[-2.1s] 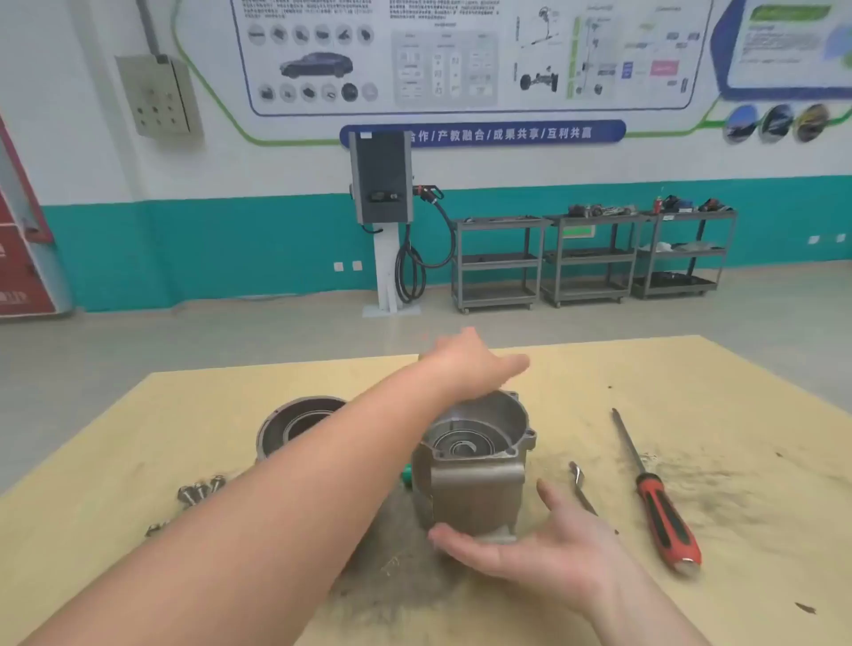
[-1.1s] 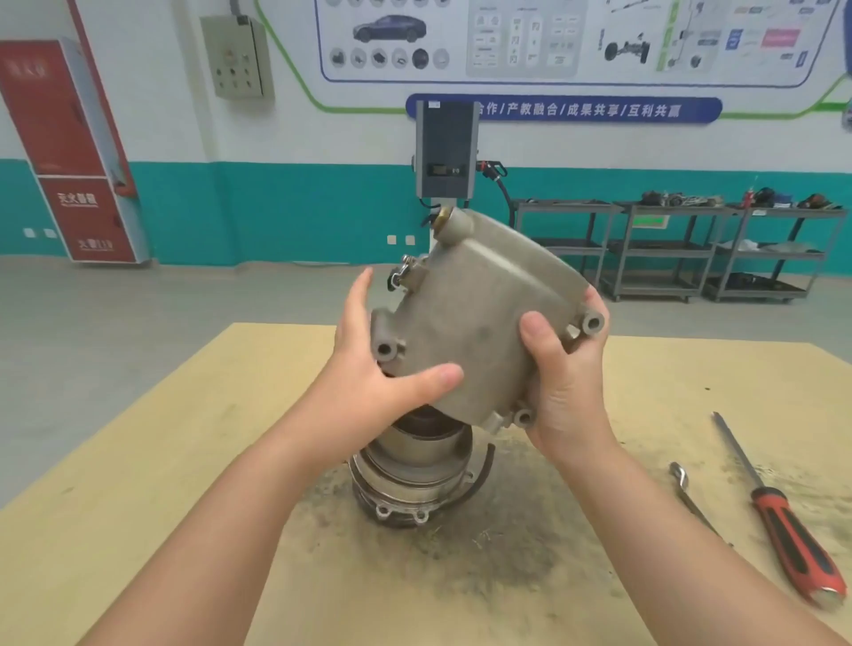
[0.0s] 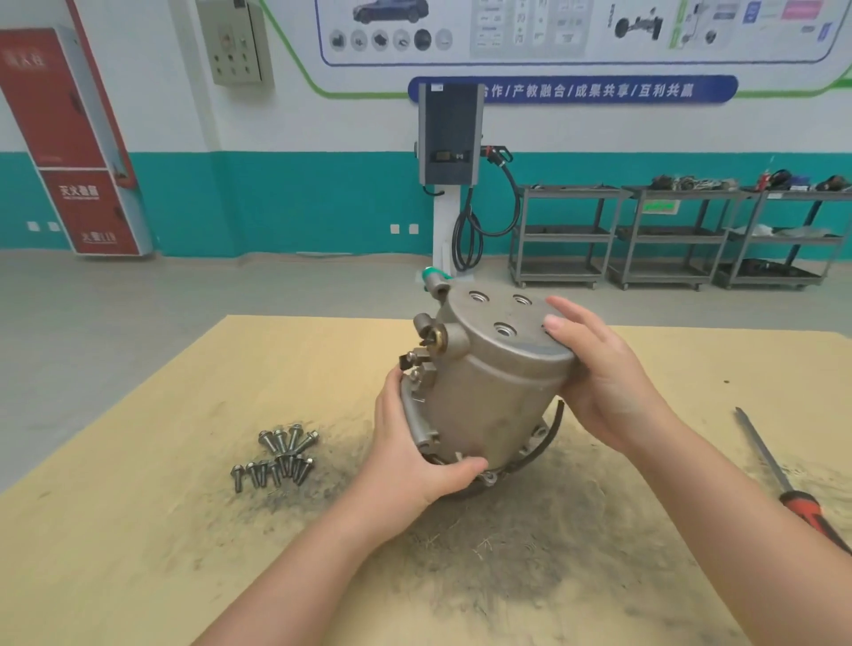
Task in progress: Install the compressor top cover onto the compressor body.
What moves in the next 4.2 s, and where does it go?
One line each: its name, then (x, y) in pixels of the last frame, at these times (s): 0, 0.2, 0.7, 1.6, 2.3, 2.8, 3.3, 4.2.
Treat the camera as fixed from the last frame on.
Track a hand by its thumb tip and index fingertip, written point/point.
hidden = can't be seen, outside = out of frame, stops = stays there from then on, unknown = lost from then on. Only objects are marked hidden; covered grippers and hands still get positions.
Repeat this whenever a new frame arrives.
gray metal compressor cover housing: (490, 376) (517, 368) (525, 360) (537, 372) (544, 366) (541, 366) (542, 370) (536, 374)
compressor body with black pulley: (473, 480) (473, 480) (497, 440) (525, 467) (527, 473) (526, 472) (521, 475) (521, 478)
left hand: (494, 467)/(408, 355) (503, 451)/(465, 354) (484, 431)/(468, 366) (512, 464)/(486, 397) (547, 466)/(467, 420) (542, 461)/(472, 410) (487, 436)/(475, 401) (523, 463)/(489, 429)
right hand: (544, 325)/(536, 297) (584, 326)/(577, 295) (573, 370)/(581, 314) (595, 334)/(582, 316) (572, 321)/(599, 314) (590, 328)/(608, 312) (597, 328)/(596, 316) (598, 324)/(589, 313)

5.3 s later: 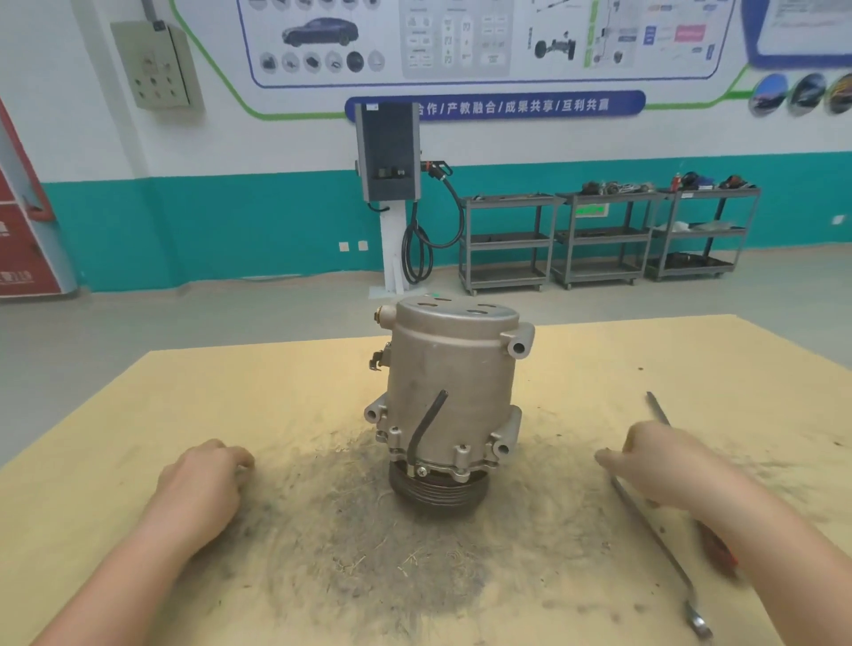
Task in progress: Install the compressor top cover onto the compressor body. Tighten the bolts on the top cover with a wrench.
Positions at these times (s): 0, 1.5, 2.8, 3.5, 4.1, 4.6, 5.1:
gray metal compressor cover housing: (450, 384) (450, 387) (476, 412) (457, 421) stops
compressor body with black pulley: (439, 485) (450, 475) (475, 517) (442, 536) (466, 547) stops
silver double ring wrench: (655, 539) (582, 358) (605, 287) (617, 262) (608, 315) (469, 600) (402, 326)
left hand: (232, 470)/(250, 457) (461, 301)/(470, 301) (570, 427)/(527, 320) (531, 366)/(484, 328) (527, 418)/(406, 309) (412, 394)/(359, 350) (527, 471)/(360, 353)
right hand: (602, 446)/(635, 473) (494, 323)/(499, 356) (621, 242)/(587, 259) (590, 233)/(567, 257) (565, 273)/(568, 273) (429, 460)/(428, 456) (397, 326)/(416, 338)

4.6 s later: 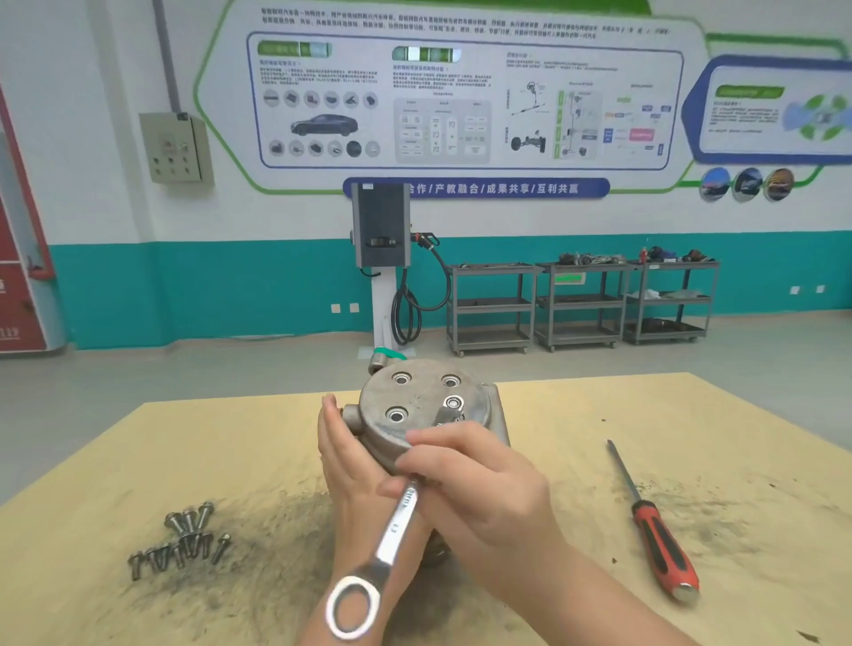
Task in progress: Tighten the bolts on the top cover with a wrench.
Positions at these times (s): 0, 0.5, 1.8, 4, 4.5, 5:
silver double ring wrench: (406, 503) (378, 361) (519, 344) (419, 350) (553, 444) (359, 369)
left hand: (389, 425)/(347, 391) (481, 488)/(347, 390) (466, 495)/(341, 377) (470, 497)/(339, 401) (468, 489)/(329, 398) (475, 490)/(338, 387)
right hand: (397, 466)/(397, 464) (378, 369)/(393, 377) (509, 327)/(517, 328) (407, 351)/(413, 360) (478, 415)/(508, 439) (342, 355)/(351, 357)

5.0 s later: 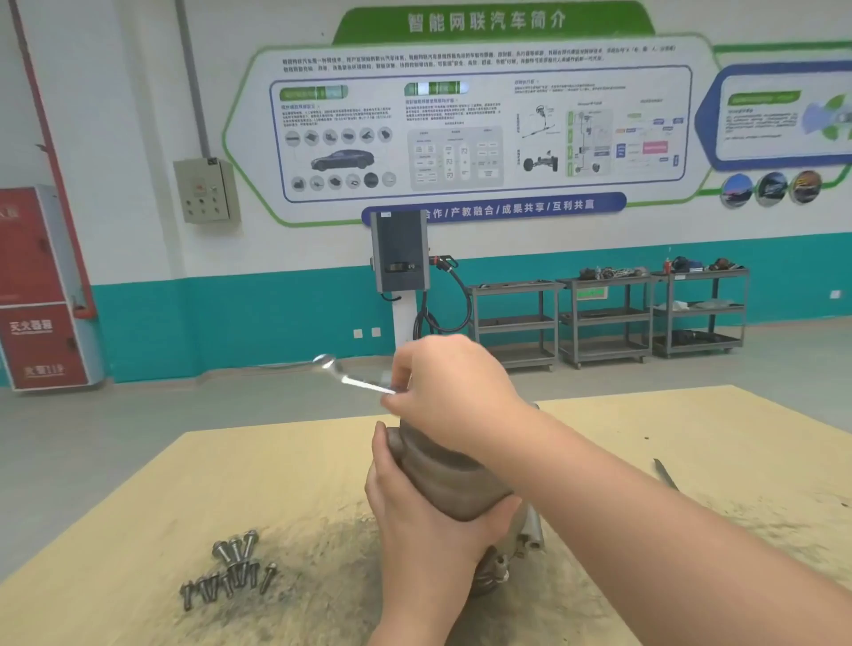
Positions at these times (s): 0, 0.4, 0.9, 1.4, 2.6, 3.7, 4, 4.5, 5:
silver double ring wrench: (402, 394) (508, 370) (557, 535) (438, 374) (390, 413) (629, 462) (618, 461) (559, 382) (570, 402)
left hand: (526, 516)/(381, 413) (526, 522)/(380, 421) (517, 506)/(390, 417) (540, 520)/(389, 419) (512, 508)/(405, 412) (520, 515)/(381, 419) (521, 511)/(378, 417) (512, 517)/(380, 408) (513, 517)/(380, 406)
right hand: (385, 381)/(393, 383) (489, 358)/(510, 378) (502, 494)/(505, 493) (429, 370)/(432, 374) (376, 402)/(376, 401) (598, 427)/(572, 446) (613, 422)/(580, 443) (564, 349)/(552, 375) (566, 375)/(574, 381)

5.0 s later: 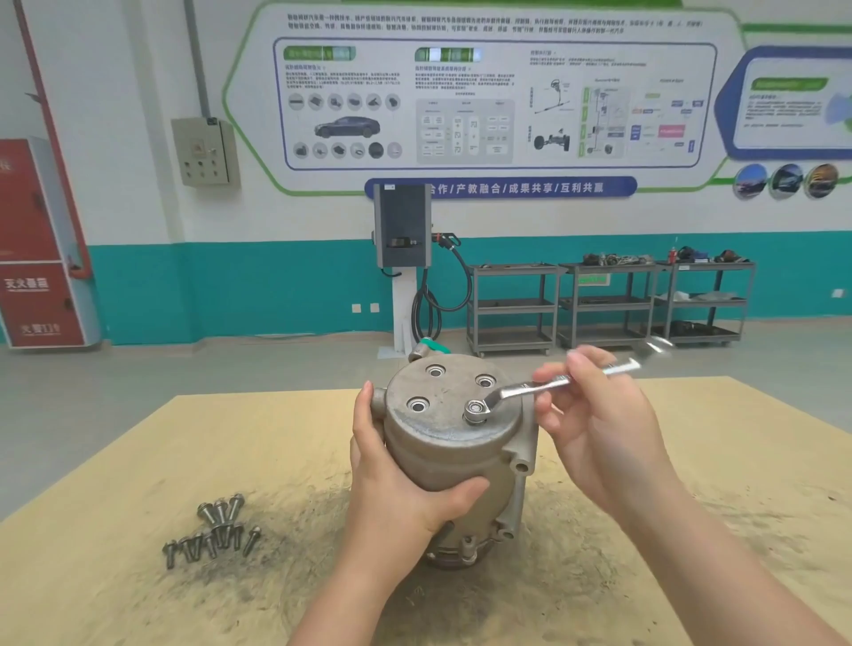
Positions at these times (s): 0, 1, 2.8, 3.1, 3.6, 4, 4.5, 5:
silver double ring wrench: (567, 380) (569, 367) (540, 450) (598, 378) (577, 379) (592, 365) (607, 398) (556, 359)
steel flange bolt: (475, 412) (479, 408) hidden (482, 409) (479, 408) (493, 406) (491, 408) (486, 408)
left hand: (501, 493)/(369, 375) (503, 491)/(371, 378) (491, 465)/(379, 372) (501, 493)/(376, 373) (498, 489)/(363, 371) (510, 494)/(385, 372) stops
right hand: (565, 352)/(572, 359) (558, 361)/(566, 344) (467, 389)/(455, 387) (582, 364)/(593, 356) (563, 367)/(572, 360) (575, 355)/(584, 349) (582, 380)/(592, 378) (543, 350)/(546, 341)

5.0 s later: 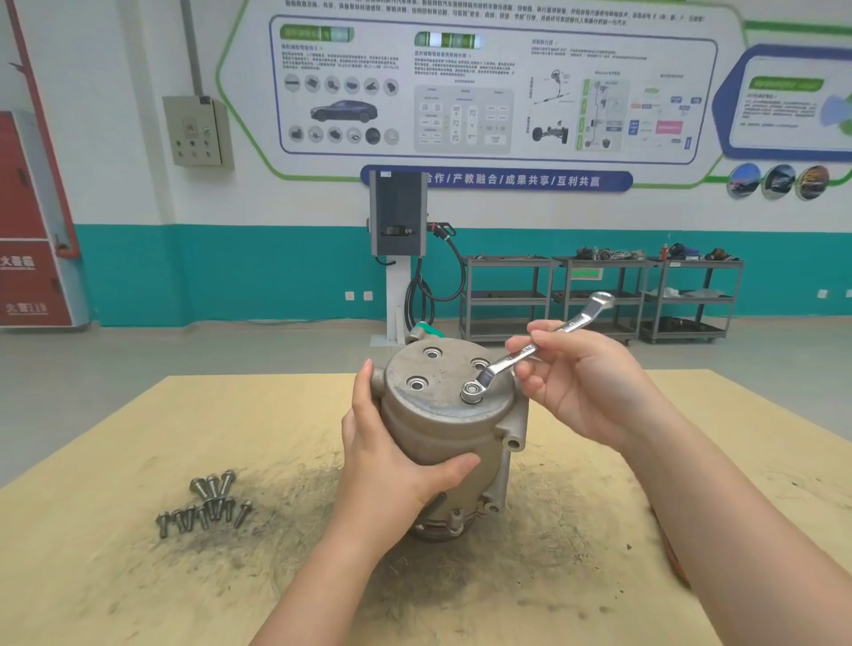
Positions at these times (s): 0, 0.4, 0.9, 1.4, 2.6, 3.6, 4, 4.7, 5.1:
silver double ring wrench: (539, 345) (457, 483) (574, 374) (588, 441) (560, 366) (565, 368) (532, 480) (587, 387) (546, 360)
left hand: (488, 471)/(373, 354) (454, 443)/(379, 363) (482, 471)/(373, 354) (488, 470)/(370, 354) (482, 471)/(368, 355) (485, 472)/(368, 356) (494, 465)/(366, 359) (489, 469)/(368, 356) (486, 472)/(372, 355)
right hand: (527, 337)/(529, 328) (433, 454)/(438, 443) (569, 357)/(571, 355) (555, 408)/(567, 399) (555, 358)/(561, 348) (559, 355)/(573, 352) (503, 431)/(513, 435) (576, 369)/(593, 368) (544, 348)/(549, 344)

